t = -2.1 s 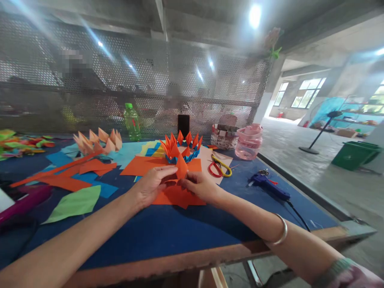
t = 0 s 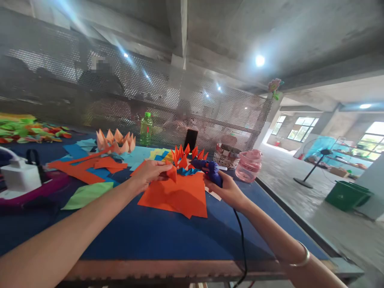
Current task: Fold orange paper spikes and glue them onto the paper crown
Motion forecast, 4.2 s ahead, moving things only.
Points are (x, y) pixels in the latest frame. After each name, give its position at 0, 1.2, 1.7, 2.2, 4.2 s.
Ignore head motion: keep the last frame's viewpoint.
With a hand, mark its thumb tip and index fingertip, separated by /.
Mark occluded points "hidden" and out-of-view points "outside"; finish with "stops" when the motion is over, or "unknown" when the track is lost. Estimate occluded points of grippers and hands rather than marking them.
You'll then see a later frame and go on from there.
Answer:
folded orange paper spike: (172, 173) (170, 170) (170, 170) (169, 169) (167, 161)
blue hot glue gun: (209, 170) (189, 182) (189, 182) (190, 183) hidden
left hand: (177, 166)/(174, 169) (173, 165)/(173, 168) (172, 164)/(173, 167) (171, 162)/(172, 165) (170, 155)/(170, 159)
right hand: (205, 181)/(204, 178) (187, 192)/(194, 197) (187, 192)/(192, 197) (187, 193)/(194, 197) (231, 177)/(232, 170)

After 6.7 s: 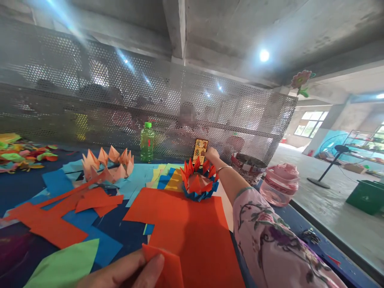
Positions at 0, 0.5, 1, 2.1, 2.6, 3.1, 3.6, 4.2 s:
folded orange paper spike: hidden hidden (176, 267) hidden (222, 250) (223, 273) (225, 273) (228, 278)
orange and blue paper crown: (199, 182) (199, 182) hidden (204, 222) (211, 230) (205, 234) (206, 236) (206, 233)
right hand: (203, 152)/(206, 151) (213, 155)/(215, 153) unknown

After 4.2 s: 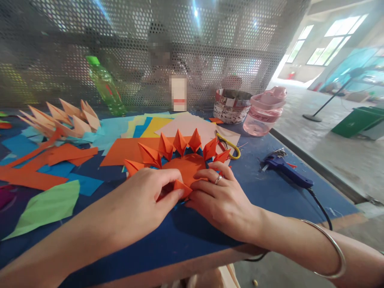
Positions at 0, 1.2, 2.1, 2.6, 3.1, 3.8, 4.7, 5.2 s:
folded orange paper spike: (182, 189) (181, 196) (182, 197) (177, 196) hidden hidden hidden hidden
orange and blue paper crown: (181, 166) (180, 166) (181, 165) (181, 166) (176, 172) (177, 156) (173, 145) (173, 151)
left hand: (184, 191)/(179, 200) (184, 199)/(186, 202) (178, 196)/(190, 193) (182, 203)/(195, 184) (143, 206)/(143, 170) (124, 210)/(134, 184) (139, 172)/(139, 172) (157, 170)/(148, 175)
right hand: (187, 201)/(194, 201) (188, 198)/(194, 201) (187, 201)/(190, 198) (183, 214)/(191, 196) (176, 213)/(187, 200) (173, 178)/(178, 177) (165, 170)/(173, 155) (217, 144)/(207, 146)

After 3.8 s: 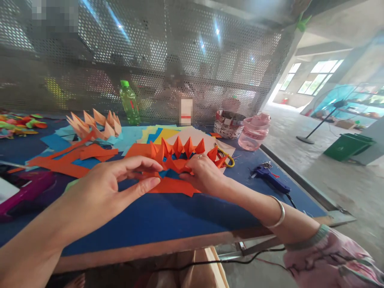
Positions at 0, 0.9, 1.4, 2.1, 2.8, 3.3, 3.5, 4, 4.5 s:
orange and blue paper crown: (185, 159) (181, 150) (185, 152) (181, 147) (174, 139) stops
small orange paper square: (185, 187) (185, 187) (185, 187) (185, 187) (185, 187) (185, 187) (185, 179) (184, 179) (181, 181)
left hand: (159, 181)/(160, 171) (159, 166)/(156, 168) (172, 166)/(164, 170) (174, 161)/(174, 156) (170, 160)/(168, 165) (174, 171)/(176, 173) (173, 170)/(174, 170) (178, 169)/(176, 166) (178, 172)/(171, 174)
right hand: (181, 175)/(185, 175) (176, 168)/(182, 158) (217, 150)/(209, 151) (199, 156)/(199, 142) (184, 179)/(192, 170) (186, 179)/(190, 169) (188, 178)/(190, 168) (189, 178)/(191, 170) (187, 170)/(191, 174)

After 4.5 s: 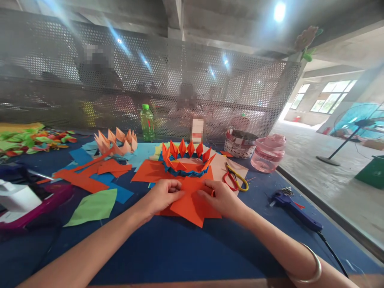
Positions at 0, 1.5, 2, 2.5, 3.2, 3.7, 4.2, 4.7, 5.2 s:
small orange paper square: (193, 204) (195, 181) (193, 183) (193, 183) (194, 186) stops
left hand: (190, 194)/(182, 194) (191, 183)/(191, 178) (181, 183)/(186, 175) (180, 186)/(185, 177) (194, 185)/(194, 185) (196, 188)/(194, 188) (195, 190)/(193, 189) stops
right hand: (199, 191)/(203, 197) (205, 181)/(203, 180) (212, 180)/(203, 178) (195, 193)/(197, 176) (201, 183)/(204, 192) (200, 183)/(203, 190) (200, 181)/(204, 193) (202, 181)/(216, 194) (202, 180)/(213, 197)

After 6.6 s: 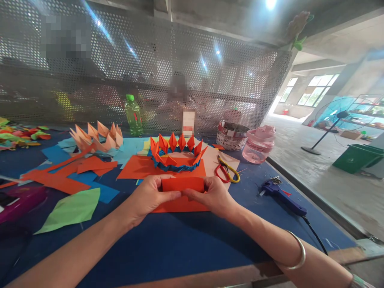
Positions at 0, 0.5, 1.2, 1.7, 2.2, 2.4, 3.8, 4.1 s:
small orange paper square: (183, 186) (182, 186) (174, 178) (182, 185) (185, 182) stops
left hand: (186, 193)/(188, 182) (186, 194)/(184, 184) (177, 182)/(173, 175) (185, 194)/(183, 187) (180, 192)/(174, 183) (179, 193)/(173, 184) (179, 190)/(176, 193) (176, 188)/(171, 191)
right hand: (184, 190)/(189, 198) (184, 195)/(187, 198) (195, 174)/(198, 182) (183, 193)/(187, 199) (188, 185)/(192, 190) (186, 187)/(192, 192) (188, 187)/(194, 193) (190, 184)/(199, 191)

